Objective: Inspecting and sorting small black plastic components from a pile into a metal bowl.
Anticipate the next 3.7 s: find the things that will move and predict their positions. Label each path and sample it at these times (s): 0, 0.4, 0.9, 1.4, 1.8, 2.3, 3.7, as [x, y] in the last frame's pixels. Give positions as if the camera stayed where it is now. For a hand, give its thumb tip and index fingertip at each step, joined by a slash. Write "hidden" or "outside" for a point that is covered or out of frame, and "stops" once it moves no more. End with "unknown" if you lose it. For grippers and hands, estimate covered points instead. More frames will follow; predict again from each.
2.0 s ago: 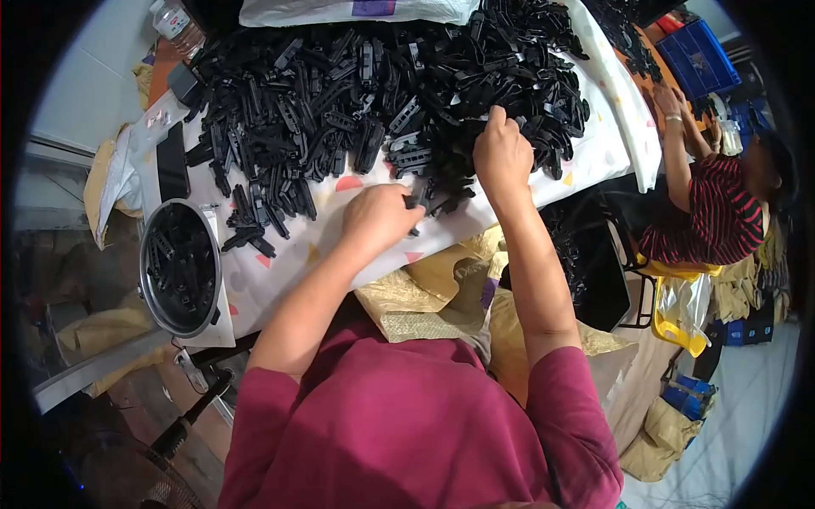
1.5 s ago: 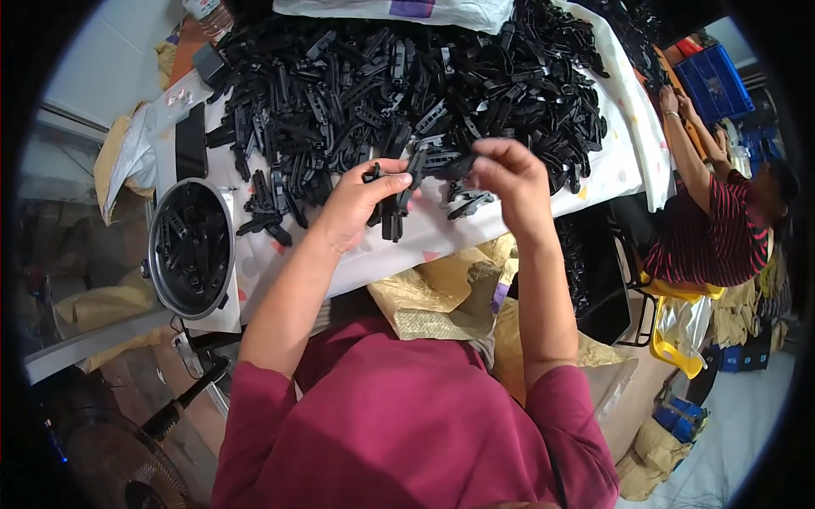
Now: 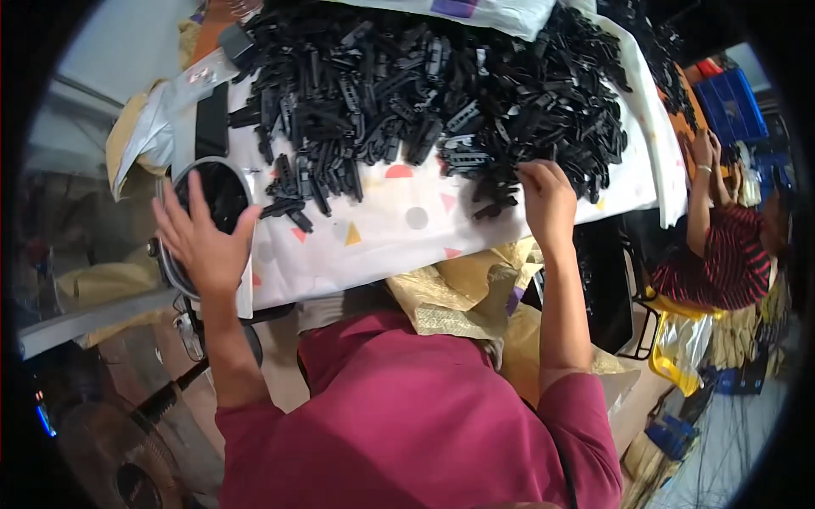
long black plastic clip base: hidden hidden [408, 171] [423, 181] [435, 181] [463, 200] [440, 221]
short black plastic lever: hidden hidden [477, 195] [443, 170] [477, 175] [450, 227] [441, 231]
left hand: [246, 205]/[196, 173] [455, 180]/[456, 173] [404, 192]/[405, 169] [412, 178]/[427, 166] [421, 178]/[438, 166] [436, 212]/[459, 205] [420, 248]/[436, 206]
right hand: [525, 173]/[525, 167] [524, 172]/[521, 160] [482, 173]/[489, 167] [465, 190]/[458, 182] [476, 196]/[482, 170] [466, 240]/[467, 234] [443, 245]/[455, 212]

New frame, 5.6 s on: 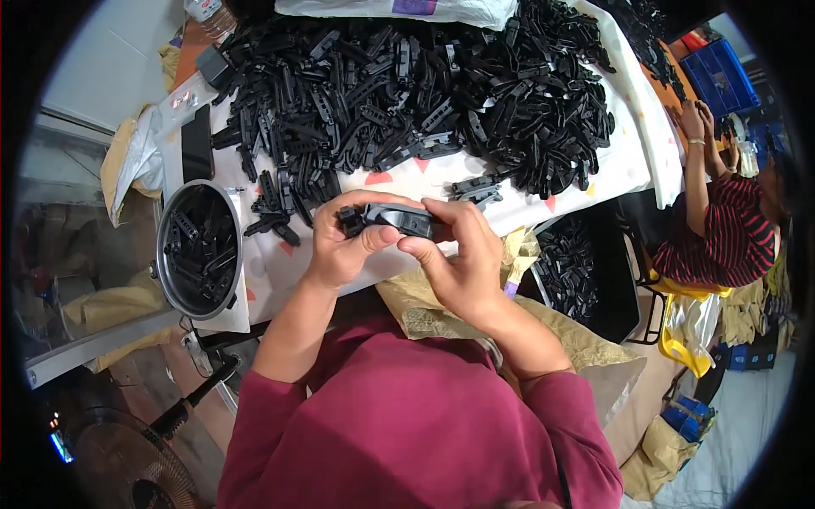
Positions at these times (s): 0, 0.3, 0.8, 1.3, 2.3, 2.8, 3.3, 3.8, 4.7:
long black plastic clip base: [352, 219] [347, 187] hidden hidden [406, 227] [333, 224] [279, 222] hidden hidden
black plastic clip: [399, 219] [365, 185] hidden hidden [415, 174] hidden hidden hidden hidden
long black plastic clip base: hidden hidden [473, 176] [473, 185] [458, 182] [450, 198] [284, 212] hidden hidden
short black plastic lever: hidden hidden [515, 150] [524, 157] [450, 214] [446, 216] hidden hidden hidden
short black plastic lever: hidden hidden hidden hidden hidden hidden hidden [490, 174] [455, 188]
left hand: [391, 240]/[396, 203] [367, 174]/[370, 164] [465, 188]/[461, 176] [460, 193]/[455, 185] [455, 201]/[453, 176] [442, 231]/[439, 191] [292, 232]/[274, 207] [331, 202]/[320, 182] [431, 192]/[440, 180]
right hand: [402, 244]/[428, 207] [480, 200]/[485, 177] [515, 159]/[517, 142] [528, 166]/[527, 153] [468, 217]/[469, 197] [458, 220]/[469, 187] [462, 204]/[470, 169] [498, 180]/[499, 161] [461, 205]/[478, 179]

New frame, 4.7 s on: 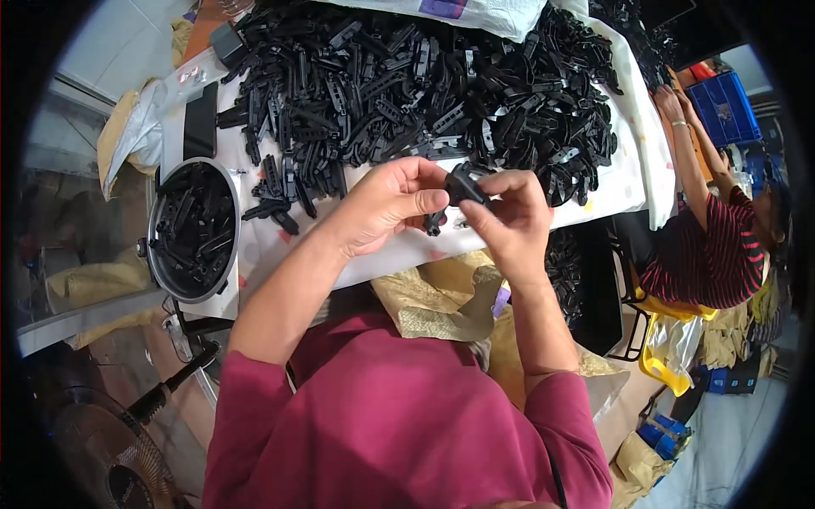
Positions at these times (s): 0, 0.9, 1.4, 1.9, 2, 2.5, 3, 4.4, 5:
long black plastic clip base: [436, 216] [452, 203] [450, 162] [414, 145] [415, 158] [388, 170] [409, 209] hidden hidden
short black plastic lever: [465, 190] [443, 218] hidden hidden hidden hidden hidden hidden hidden
long black plastic clip base: hidden hidden hidden [444, 154] [459, 166] [449, 169] [464, 189] [427, 184] [427, 197]
short black plastic lever: hidden [482, 170] [478, 170] [471, 186] [463, 194] [454, 212] [461, 215] hidden hidden
short black plastic lever: hidden hidden hidden hidden hidden hidden hidden [491, 152] [473, 218]
left hand: [442, 190]/[450, 180] [443, 242]/[444, 199] [442, 171]/[441, 156] [457, 162]/[452, 142] [456, 165]/[459, 155] [434, 168]/[433, 151] [446, 233]/[449, 181] [448, 197]/[445, 184] [465, 205]/[448, 190]
right hand: [469, 207]/[488, 183] [454, 226]/[472, 207] [483, 186]/[488, 164] [483, 195]/[482, 172] [472, 204]/[476, 177] [465, 226]/[478, 200] [470, 225]/[477, 204] [484, 161]/[497, 142] [483, 232]/[493, 211]

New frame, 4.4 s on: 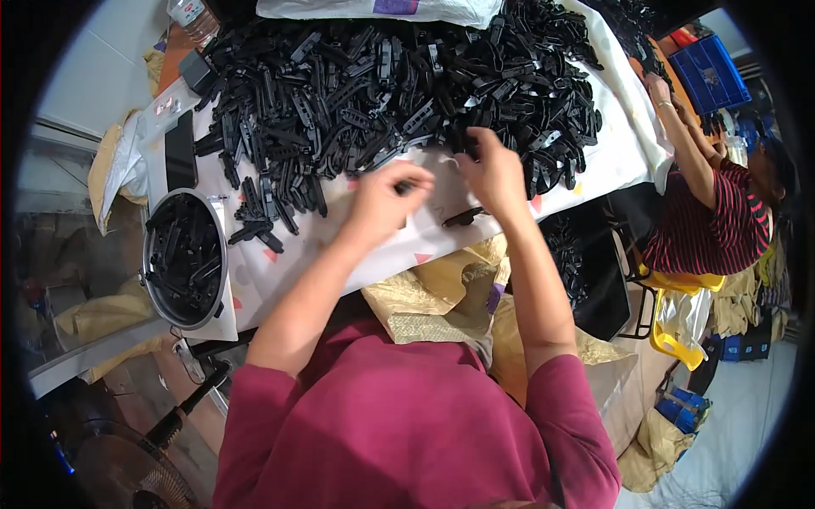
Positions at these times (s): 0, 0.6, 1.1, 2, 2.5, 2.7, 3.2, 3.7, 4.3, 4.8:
long black plastic clip base: [404, 187] [399, 203] [373, 220] hidden hidden hidden hidden hidden hidden hidden
long black plastic clip base: hidden [444, 194] [427, 201] hidden hidden hidden hidden hidden hidden hidden
short black plastic lever: [469, 145] [448, 218] [430, 217] hidden hidden hidden hidden hidden hidden hidden
long black plastic clip base: hidden hidden hidden hidden [391, 151] [387, 177] [414, 189] [403, 214] [388, 154] [360, 214]
short black plastic lever: hidden hidden hidden hidden [459, 152] [430, 190] [408, 214] [409, 219] hidden hidden
short black plastic lever: hidden hidden hidden hidden hidden hidden hidden hidden [452, 172] [413, 206]
left hand: [427, 197]/[422, 184] [439, 206]/[421, 192] [424, 241]/[415, 199] [182, 229]/[153, 216] [380, 171]/[383, 164] [384, 169]/[395, 168] [400, 200]/[406, 181] [394, 230]/[396, 198] [379, 151]/[373, 149] [400, 208]/[386, 189]
right hand: [463, 155]/[474, 133] [460, 232]/[468, 209] [434, 231]/[456, 197] [468, 146]/[480, 127] [465, 170]/[463, 141] [445, 205]/[437, 181] [434, 216]/[431, 208] [416, 224]/[422, 195] [462, 184]/[461, 169] [434, 216]/[443, 201]

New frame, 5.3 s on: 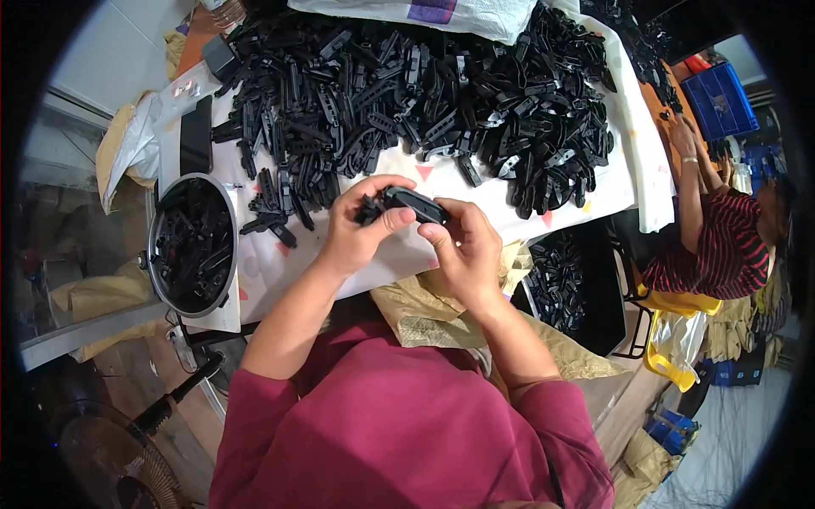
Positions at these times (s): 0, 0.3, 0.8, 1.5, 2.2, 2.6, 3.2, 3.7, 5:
long black plastic clip base: [367, 211] [430, 151] [408, 194] [402, 230] hidden hidden hidden hidden hidden
long black plastic clip base: [415, 201] [413, 185] [409, 159] hidden hidden hidden hidden hidden hidden
long black plastic clip base: hidden hidden [449, 159] [431, 218] hidden hidden hidden hidden hidden
short black plastic lever: [469, 171] [464, 170] [464, 192] [436, 226] hidden hidden hidden hidden hidden
long black plastic clip base: hidden hidden hidden hidden hidden [460, 138] [434, 186] [402, 204] hidden
short black plastic lever: hidden hidden hidden hidden [486, 167] [500, 173] [440, 205] [411, 211] hidden
left hand: [411, 212]/[407, 187] [429, 155]/[429, 152] [436, 179]/[434, 170] [419, 240]/[417, 211] [379, 160]/[377, 144] [441, 145]/[439, 144] [405, 199]/[439, 174] [409, 215]/[413, 193] [439, 157]/[436, 150]
right hand: [420, 229]/[438, 202] [465, 182]/[482, 176] [482, 194]/[486, 183] [438, 234]/[443, 202] [492, 177]/[495, 161] [501, 182]/[494, 167] [447, 222]/[454, 197] [420, 226]/[433, 195] [495, 195]/[499, 191]

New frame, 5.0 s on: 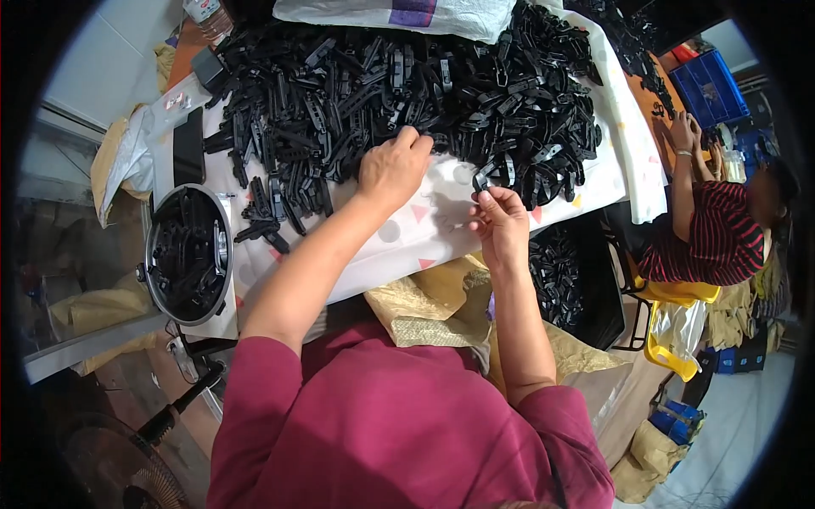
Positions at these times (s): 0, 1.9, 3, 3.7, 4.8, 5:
short black plastic lever: [481, 182] [422, 224] hidden hidden hidden hidden
short black plastic lever: hidden hidden [425, 171] [436, 187] hidden hidden
left hand: [428, 159]/[424, 152] [428, 215]/[430, 194] [390, 161]/[387, 151] [388, 162]/[391, 155] [407, 175]/[407, 162] [406, 180]/[403, 167]
right hand: [484, 193]/[488, 189] [442, 227]/[446, 214] [432, 182]/[438, 171] [453, 190]/[454, 175] [424, 144]/[411, 133] [438, 130]/[436, 112]

